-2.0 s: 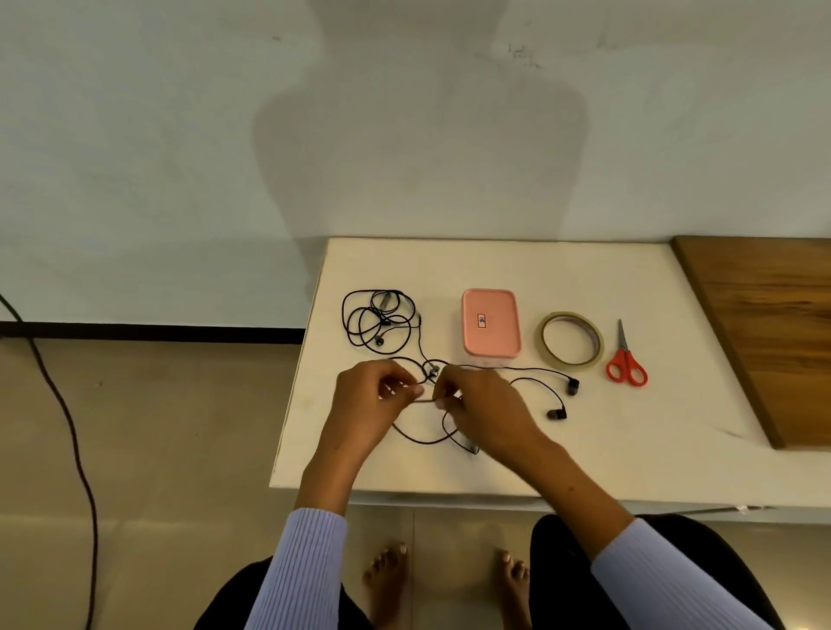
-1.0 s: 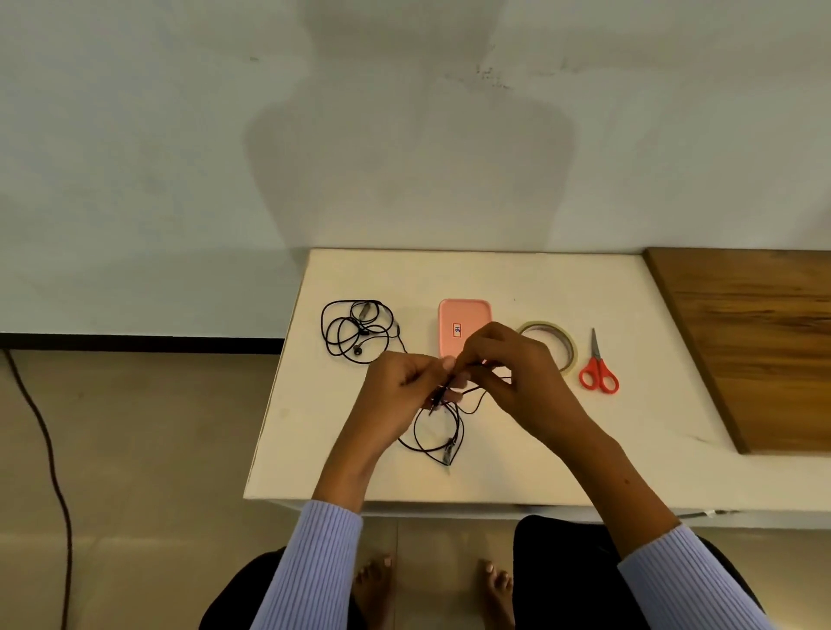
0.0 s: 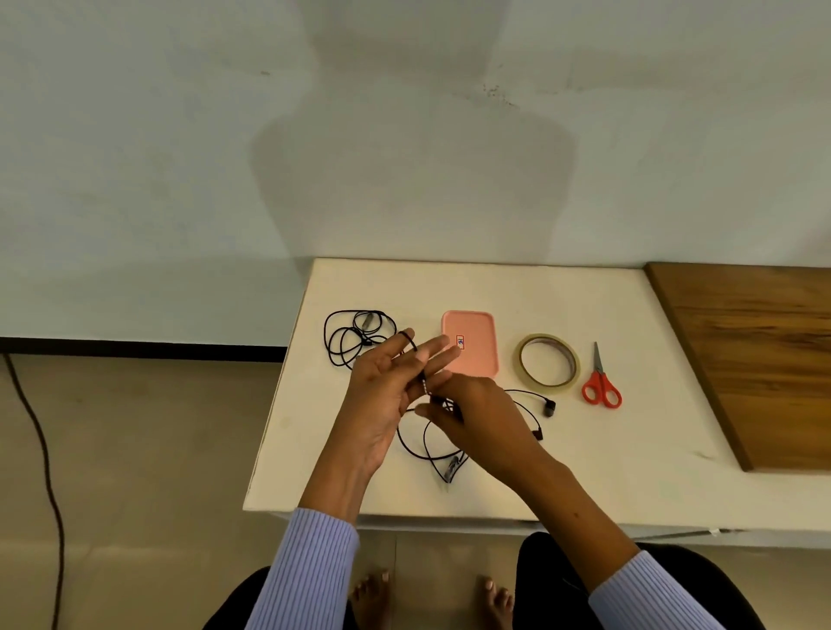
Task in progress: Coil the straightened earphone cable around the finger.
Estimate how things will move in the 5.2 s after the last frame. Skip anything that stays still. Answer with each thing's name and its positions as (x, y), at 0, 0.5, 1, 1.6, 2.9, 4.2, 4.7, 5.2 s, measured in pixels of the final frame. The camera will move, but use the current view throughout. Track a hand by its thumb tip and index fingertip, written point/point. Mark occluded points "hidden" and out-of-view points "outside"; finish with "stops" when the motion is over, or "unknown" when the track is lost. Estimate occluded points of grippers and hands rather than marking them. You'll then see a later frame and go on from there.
black wired earphones: (435, 403) (435, 426) (447, 422) (448, 420) (423, 385) (424, 377) (426, 392) (451, 425)
left hand: (424, 351)/(415, 326) (427, 401)/(420, 351) (453, 429)/(471, 378) (456, 427)/(485, 383) (417, 360)/(386, 323) (424, 361)/(403, 321) (438, 390)/(420, 345) (461, 438)/(477, 385)
right hand: (415, 401)/(414, 390) (447, 412)/(439, 405) (454, 375)/(448, 367) (461, 362)/(457, 355) (426, 404)/(421, 396) (439, 403)/(425, 411) (439, 407)/(434, 402) (471, 361)/(465, 353)

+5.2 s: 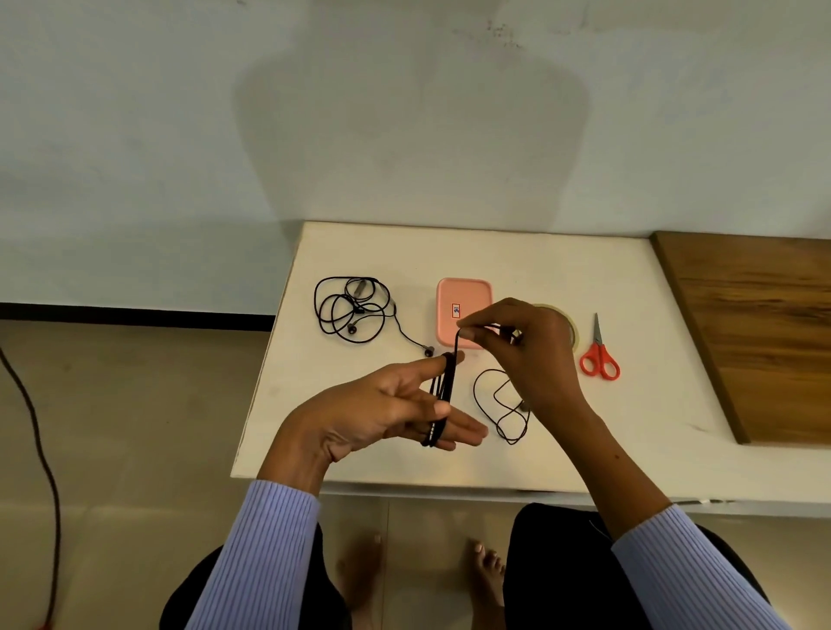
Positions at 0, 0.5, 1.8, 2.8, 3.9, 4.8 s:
black wired earphones: (444, 395) (448, 384) (425, 365) (448, 372) (447, 399) (450, 440)
left hand: (453, 407)/(472, 353) (455, 394)/(485, 342) (437, 368)/(444, 331) (447, 383)/(479, 326) (459, 413)/(472, 354) (455, 456)/(507, 407)
right hand: (466, 328)/(460, 320) (461, 330)/(455, 326) (443, 369)/(439, 355) (458, 334)/(452, 332) (478, 332)/(466, 319) (516, 408)/(492, 393)

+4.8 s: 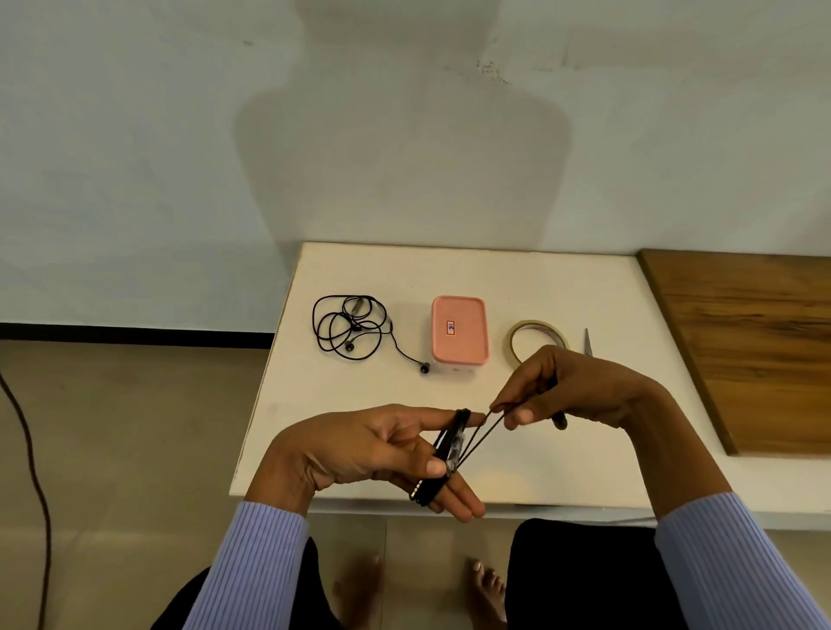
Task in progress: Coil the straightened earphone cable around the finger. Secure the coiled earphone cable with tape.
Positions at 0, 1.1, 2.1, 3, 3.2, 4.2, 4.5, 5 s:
black wired earphones: (445, 453) (415, 367) (428, 347) (426, 347) (430, 339) (413, 340) (435, 348) (449, 355)
roll of beige tape: (536, 346) (536, 346) (536, 346) (536, 346) (536, 346) (536, 346) (536, 346) (530, 371)
left hand: (450, 469)/(500, 420) (417, 359)/(428, 318) (421, 355)/(435, 348) (434, 348)/(454, 352) (430, 341)/(446, 343) (416, 332)/(436, 335) (437, 337)/(457, 343) (450, 344)/(468, 353)
right hand: (508, 421)/(485, 407) (427, 381)/(404, 376) (452, 340)/(449, 329) (433, 353)/(426, 339) (439, 347)/(432, 326) (427, 357)/(429, 341) (523, 332)/(519, 338) (518, 390)/(508, 377)

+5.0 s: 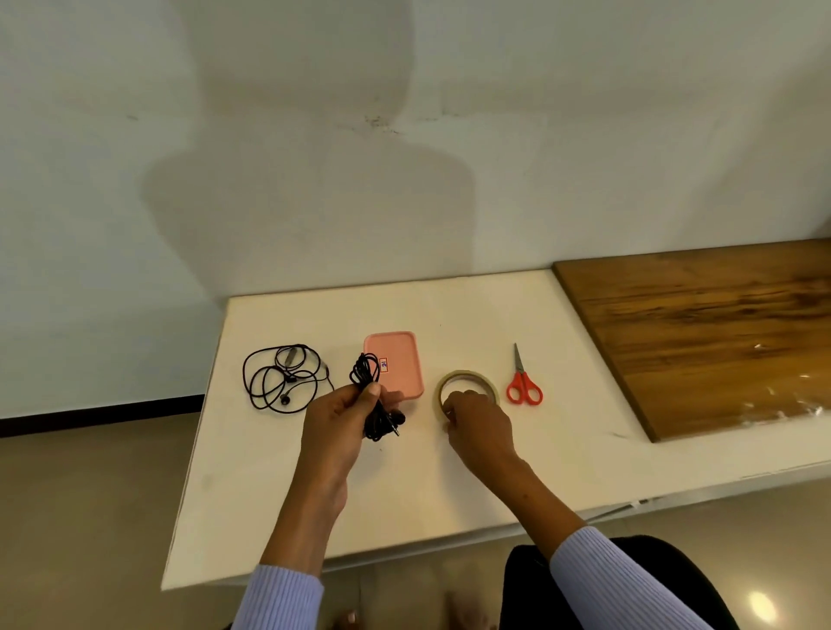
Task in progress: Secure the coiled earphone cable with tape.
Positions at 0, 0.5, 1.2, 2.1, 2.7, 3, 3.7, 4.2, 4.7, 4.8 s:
black wired earphones: (375, 397) (382, 402) (337, 401) (352, 404) (343, 400) (344, 401) (329, 406) (328, 405) (346, 394) (341, 395)
roll of beige tape: (466, 395) (418, 413) (376, 402) (378, 407) (372, 409) (371, 408) (367, 408) (373, 404) stops
left hand: (375, 386)/(394, 392) (383, 386)/(405, 393) (339, 385)/(349, 388) (354, 387)/(371, 388) (346, 385)/(358, 385) (344, 387)/(358, 387) (335, 390)/(342, 392) (331, 387)/(339, 391) (350, 382)/(364, 377) (346, 381)/(359, 376)
right hand: (456, 416)/(447, 404) (424, 411)/(409, 406) (392, 424)/(382, 413) (397, 410)/(379, 421) (383, 418)/(362, 414) (379, 416)/(367, 418) (389, 415)/(371, 410) (404, 406)/(378, 397) (392, 399)/(368, 389) (387, 406)/(364, 393)

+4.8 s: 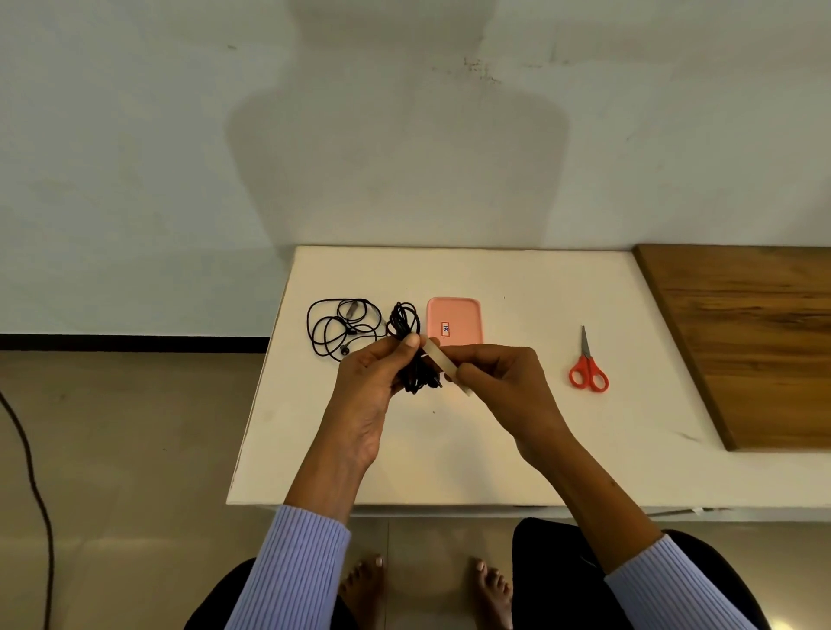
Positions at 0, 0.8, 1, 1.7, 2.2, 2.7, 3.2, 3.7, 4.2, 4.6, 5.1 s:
black wired earphones: (410, 351) (393, 356) (391, 356) (396, 361) (397, 355) (397, 357) (388, 357) (417, 363) (407, 362) (403, 361) (396, 358)
roll of beige tape: (444, 364) (424, 360) (424, 363) (428, 358) (424, 356) (425, 359) (422, 361) (441, 364) (440, 368) (437, 365) (433, 365)
left hand: (417, 338)/(431, 335) (395, 339)/(407, 340) (394, 338)/(406, 341) (399, 342)/(407, 343) (398, 337)/(407, 338) (399, 341)/(409, 341) (386, 336)/(396, 336) (423, 347)/(436, 350) (412, 345)/(423, 345) (409, 344)/(420, 345) (401, 340)/(409, 344)
right hand: (456, 368)/(437, 351) (443, 378)/(428, 385) (444, 379)/(424, 384) (451, 363)/(444, 385) (440, 369)/(437, 381) (452, 372)/(434, 389) (447, 377)/(423, 375) (455, 368)/(443, 382) (458, 373)/(432, 372) stops

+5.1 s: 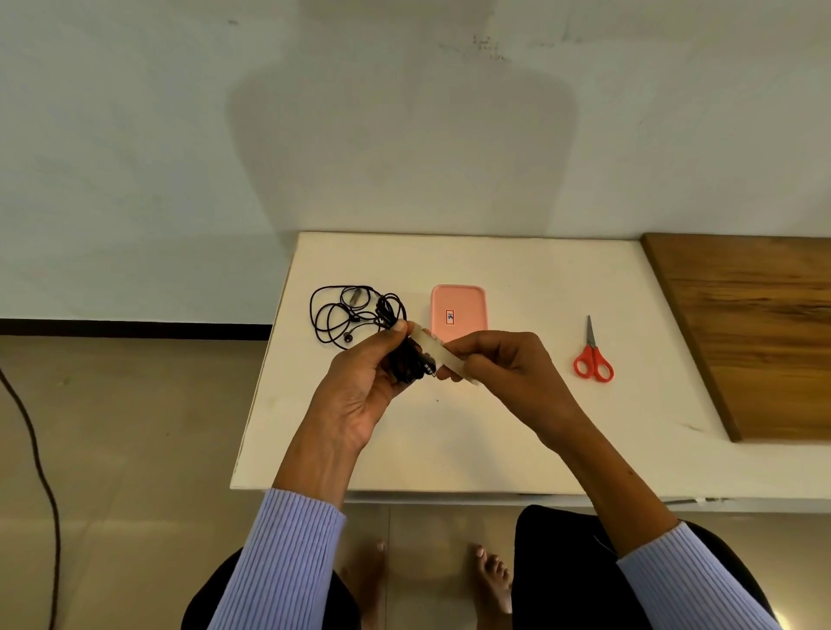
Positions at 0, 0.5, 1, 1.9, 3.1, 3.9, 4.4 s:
black wired earphones: (401, 346) (396, 346) (428, 351) (407, 346) (408, 348) (394, 348) (391, 349)
left hand: (406, 327)/(415, 331) (402, 323)/(416, 330) (438, 337)/(450, 343) (417, 330)/(423, 332) (418, 331)/(428, 332) (404, 327)/(411, 331) (397, 325)/(404, 326)
right hand: (466, 362)/(436, 356) (462, 368)/(432, 360) (441, 352)/(440, 354) (465, 362)/(442, 361) stops

